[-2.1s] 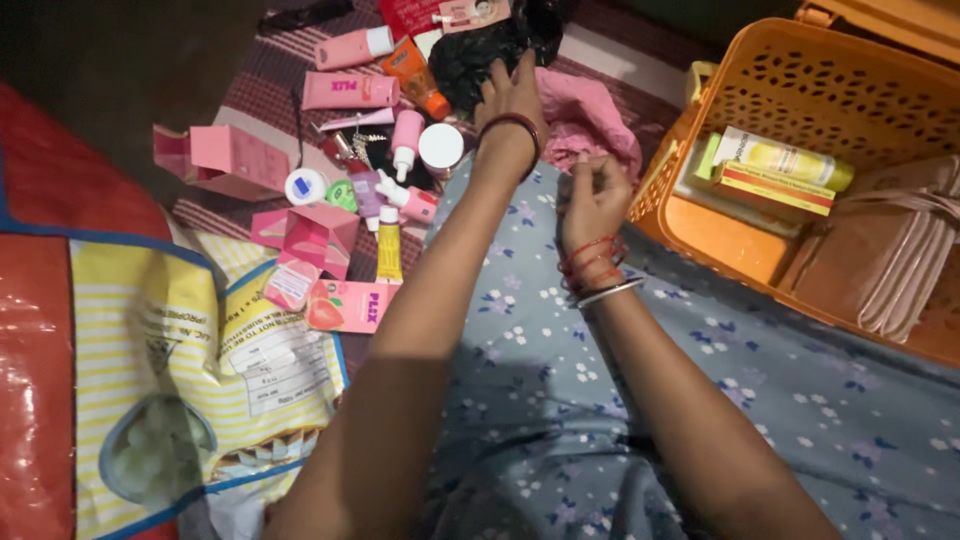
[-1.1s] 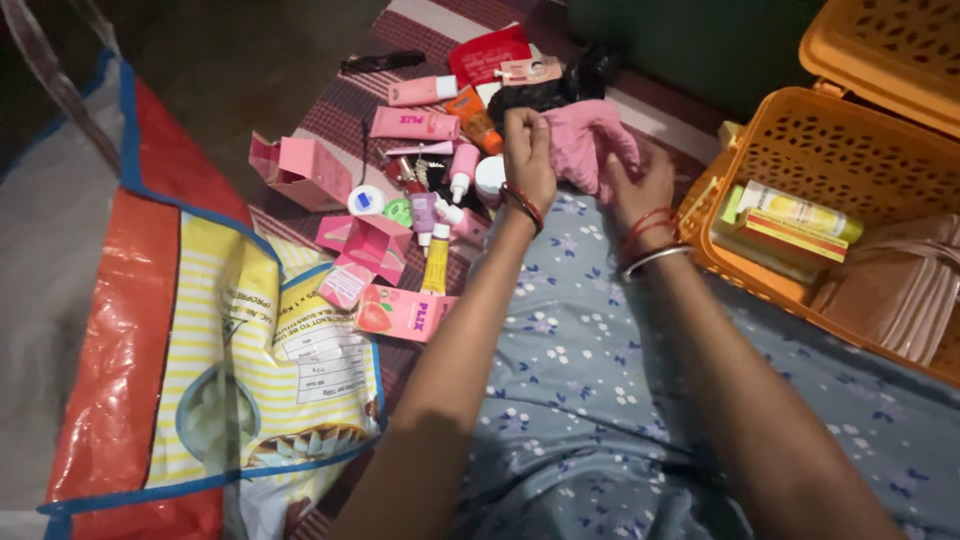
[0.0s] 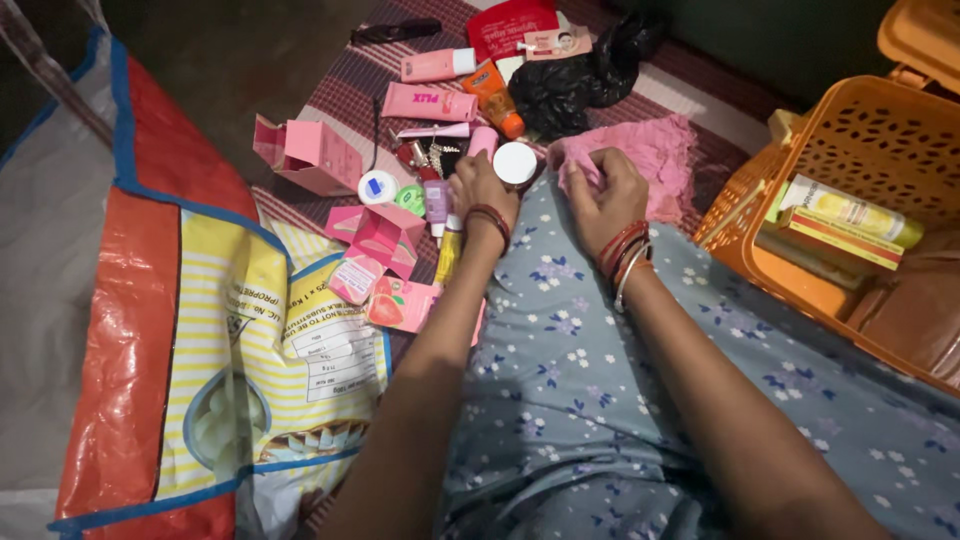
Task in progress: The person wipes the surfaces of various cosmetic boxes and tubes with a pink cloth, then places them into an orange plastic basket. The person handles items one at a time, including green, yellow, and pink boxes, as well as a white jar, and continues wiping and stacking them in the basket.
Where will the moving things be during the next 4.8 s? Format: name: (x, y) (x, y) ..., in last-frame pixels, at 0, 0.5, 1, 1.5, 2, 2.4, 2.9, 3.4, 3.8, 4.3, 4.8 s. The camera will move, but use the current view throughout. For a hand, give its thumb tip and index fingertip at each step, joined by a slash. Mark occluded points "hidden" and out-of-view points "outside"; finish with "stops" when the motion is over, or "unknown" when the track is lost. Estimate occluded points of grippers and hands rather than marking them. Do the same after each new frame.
pink cloth: (638, 162) (626, 157) (603, 160) (585, 146) (588, 155) (595, 160) (628, 123) (560, 170) (560, 170) (601, 170) (607, 166)
pink jar with white lid: (514, 165) (516, 156) (554, 145) (550, 155) (552, 163) (553, 170) (569, 169) (571, 182) (572, 192) (574, 206) (553, 176)
left hand: (509, 188)/(483, 149) (531, 163)/(493, 129) (511, 133)/(591, 117) (518, 130)/(568, 121) (535, 156)/(573, 129) (529, 142)/(574, 133) (527, 138)/(568, 126) (510, 143)/(551, 147) (508, 145)/(551, 139) (531, 152)/(587, 160) (506, 142)/(563, 134)
right hand: (572, 164)/(587, 169) (608, 164)/(612, 170) (595, 187)/(610, 170) (582, 151)/(588, 124) (528, 193)/(523, 147) (581, 164)/(596, 123) (647, 138)/(637, 120) (541, 181)/(546, 152) (543, 176)/(550, 156) (618, 153)/(605, 164) (591, 167)/(602, 146)

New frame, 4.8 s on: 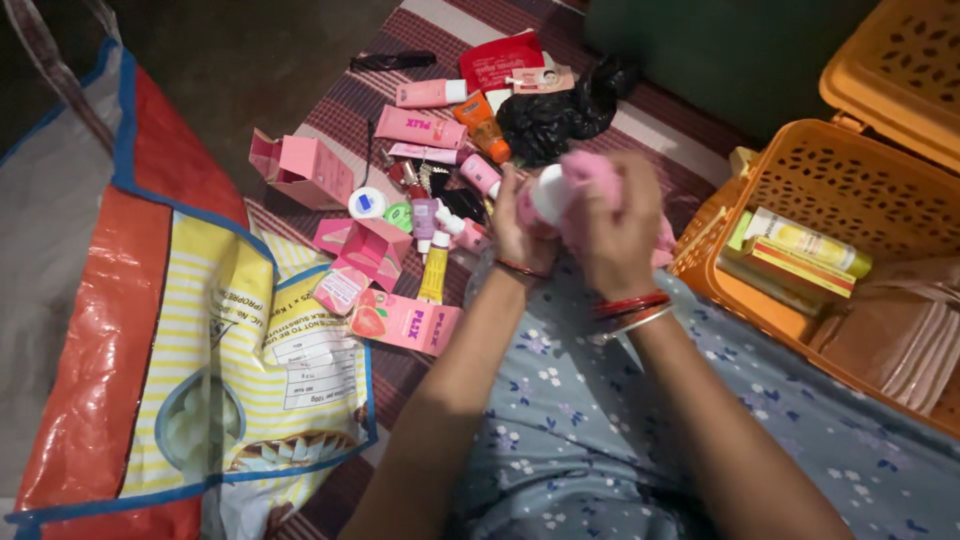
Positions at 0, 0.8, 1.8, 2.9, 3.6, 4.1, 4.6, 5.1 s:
pink cloth: (595, 187) (622, 189) (604, 220) (602, 166) (627, 214) (620, 229) (619, 228) (631, 227)
pink jar with white lid: (545, 198) (585, 224) (525, 188) (568, 234) (573, 260) (565, 259) (557, 258) (550, 258)
left hand: (501, 165)/(555, 159) (564, 193)/(587, 165) (469, 172)/(530, 156) (505, 182)/(570, 165) (592, 292)/(554, 227) (551, 266)/(535, 230) (546, 257)/(536, 227) (574, 268)/(550, 228)
right hand: (580, 187)/(591, 169) (640, 167)/(626, 178) (554, 255)/(571, 209) (591, 142)/(585, 181) (618, 230)/(612, 248) (534, 257)/(538, 214) (539, 249)/(539, 215) (584, 233)/(572, 214)

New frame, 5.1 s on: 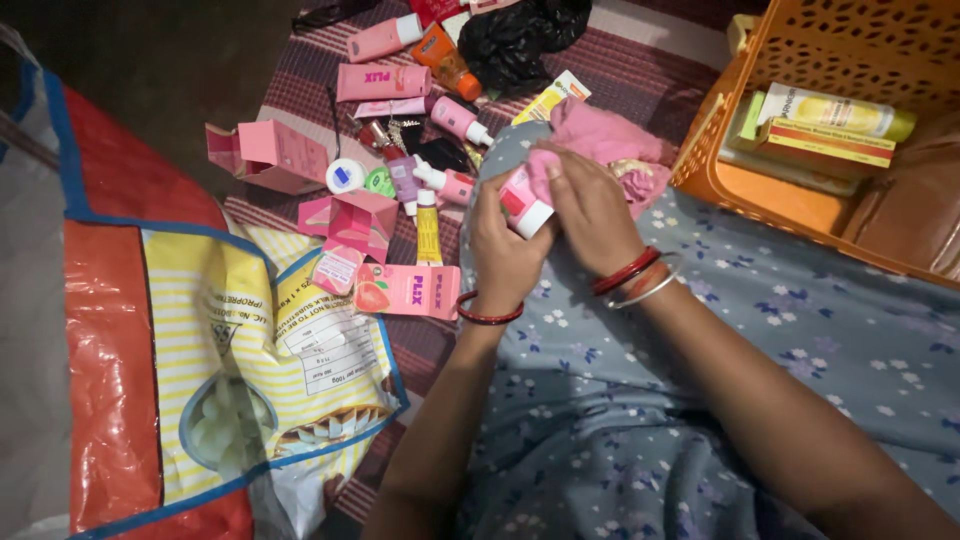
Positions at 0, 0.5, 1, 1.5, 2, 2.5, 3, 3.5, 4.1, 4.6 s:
pink cloth: (607, 150) (613, 143) (614, 143) (611, 145) (613, 146) (613, 146) (609, 151) (584, 159) (578, 148) (586, 145)
left hand: (554, 208)/(518, 170) (561, 203)/(515, 174) (561, 203)/(513, 174) (560, 204)/(514, 175) (560, 205)/(513, 177) (560, 206)/(512, 178) (526, 201)/(500, 179) (472, 186)/(508, 161) (468, 187)/(517, 168) (501, 188)/(514, 166)
right hand: (556, 168)/(541, 148) (573, 170)/(562, 149) (571, 172)/(561, 150) (569, 173)/(561, 152) (570, 173)/(559, 153) (569, 175)/(559, 155) (586, 168)/(566, 157) (482, 190)/(479, 153) (582, 125)/(563, 158) (516, 170)/(510, 144)

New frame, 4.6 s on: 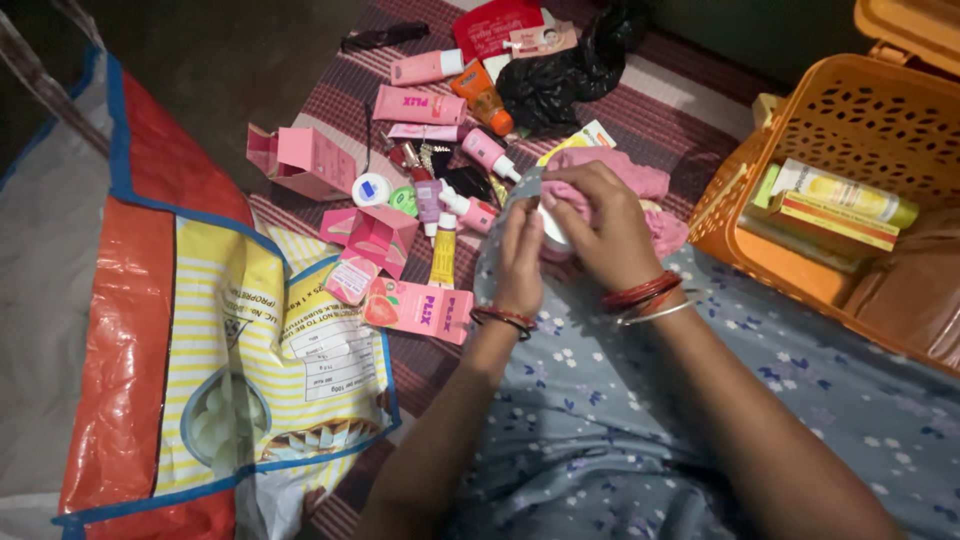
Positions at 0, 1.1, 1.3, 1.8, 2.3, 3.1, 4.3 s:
pink cloth: (622, 187) (611, 207) (623, 202) (637, 198) (716, 277) (716, 277) (514, 173)
pink jar with white lid: (554, 229) (502, 189) (522, 204) (500, 211) (774, 194) (953, 231) (448, 208)
left hand: (533, 217)/(546, 198) (477, 212)/(516, 193) (483, 211)/(526, 193) (475, 222)/(521, 203) (779, 249)/(778, 151) (959, 282)/(935, 204) (474, 219)/(437, 197)
right hand: (552, 202)/(549, 177) (510, 260)/(509, 200) (535, 245)/(560, 172) (573, 274)/(571, 226) outside outside (504, 195)/(511, 181)

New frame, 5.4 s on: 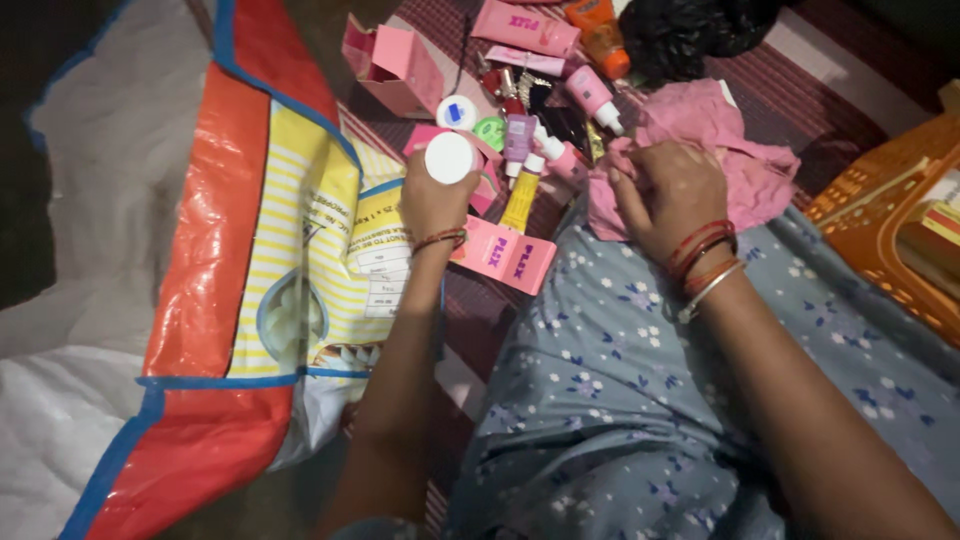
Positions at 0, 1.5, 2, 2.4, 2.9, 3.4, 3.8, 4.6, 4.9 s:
pink cloth: (698, 150) (789, 165) (818, 172) (818, 172) (818, 172) (818, 172) (818, 172) (818, 172) (739, 168)
pink jar with white lid: (449, 160) (504, 118) (704, 211) (677, 256) (687, 245) hidden hidden hidden hidden
open pink PLIX jar box: (458, 168) (496, 119) (697, 198) (648, 222) (649, 215) (651, 224) (653, 244) (609, 206) (586, 186)
left hand: (477, 175)/(437, 158) (523, 170)/(517, 167) (665, 255)/(702, 231) (664, 242)/(639, 202) (646, 223)/(661, 173) (683, 248)/(691, 188) (623, 202)/(612, 154) (571, 184)/(599, 147) (520, 157)/(585, 125)
right hand: (614, 175)/(628, 161) (643, 166)/(656, 136) (720, 196)/(717, 176) (692, 248)/(684, 194) (653, 244)/(691, 179) (629, 266)/(684, 186) (626, 279)/(694, 204) (702, 219)/(741, 179) (753, 171)/(764, 172)

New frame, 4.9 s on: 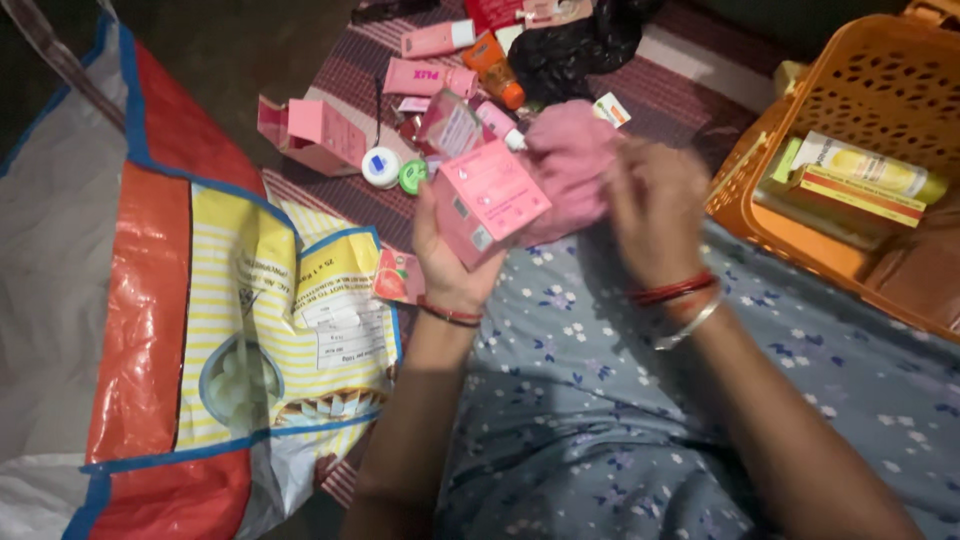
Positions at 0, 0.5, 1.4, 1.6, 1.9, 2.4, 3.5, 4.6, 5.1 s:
pink cloth: (573, 165) (646, 151) (687, 162) (686, 176) (706, 177) (741, 148) (646, 175) (668, 185) (683, 151)
open pink PLIX jar box: (489, 201) (571, 192) (588, 195) (617, 201) (632, 203) (616, 184) (572, 198) (578, 203) (561, 153)
left hand: (418, 186)/(473, 148) (539, 150)/(589, 138) (531, 154)/(584, 148) (565, 155)/(584, 152) (636, 201)/(602, 126) (643, 191)/(580, 125) (534, 176)/(572, 142) (545, 191)/(578, 129) (548, 152)/(583, 137)
right hand: (616, 163)/(627, 162) (552, 214)/(568, 159) (627, 187)/(642, 142) (652, 189)/(656, 153) (673, 199)/(681, 162) (639, 196)/(642, 174) (614, 170)/(607, 137) (619, 212)/(644, 165) (623, 204)/(643, 139)

